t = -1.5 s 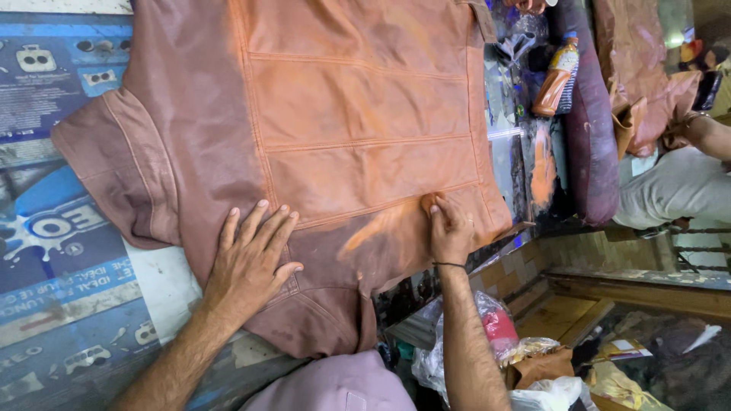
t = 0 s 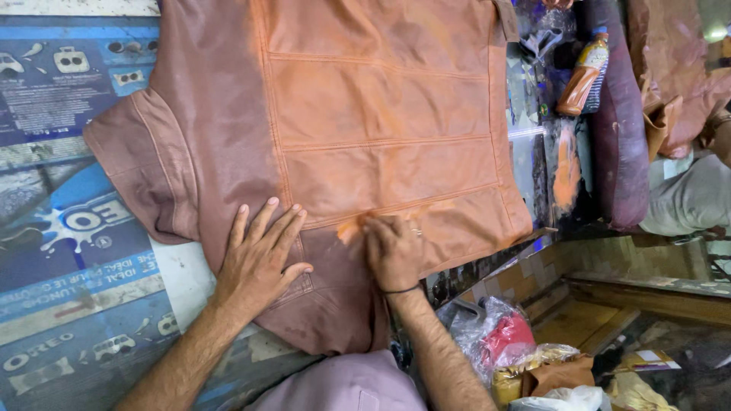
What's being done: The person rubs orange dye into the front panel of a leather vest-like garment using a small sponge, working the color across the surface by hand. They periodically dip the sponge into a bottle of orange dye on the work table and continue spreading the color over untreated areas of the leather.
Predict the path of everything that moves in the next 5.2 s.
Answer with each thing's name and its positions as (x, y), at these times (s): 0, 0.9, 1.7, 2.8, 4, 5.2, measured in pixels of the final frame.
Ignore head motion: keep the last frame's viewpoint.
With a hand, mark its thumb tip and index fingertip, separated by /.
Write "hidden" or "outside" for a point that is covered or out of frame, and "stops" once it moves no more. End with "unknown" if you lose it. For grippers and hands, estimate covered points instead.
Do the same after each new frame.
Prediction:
small orange dye-soaked sponge: (370, 221) (371, 208) (428, 199) (335, 216) (305, 218) (329, 242)
left hand: (311, 271)/(303, 210) (310, 260)/(300, 198) (310, 256)/(301, 195) (296, 250)/(289, 211) (289, 252)/(280, 230) (279, 256)/(266, 246)
right hand: (372, 227)/(373, 219) (373, 214)/(372, 207) (417, 204)/(420, 194) (330, 218)/(333, 208) (306, 218)/(305, 210) (350, 244)/(328, 244)

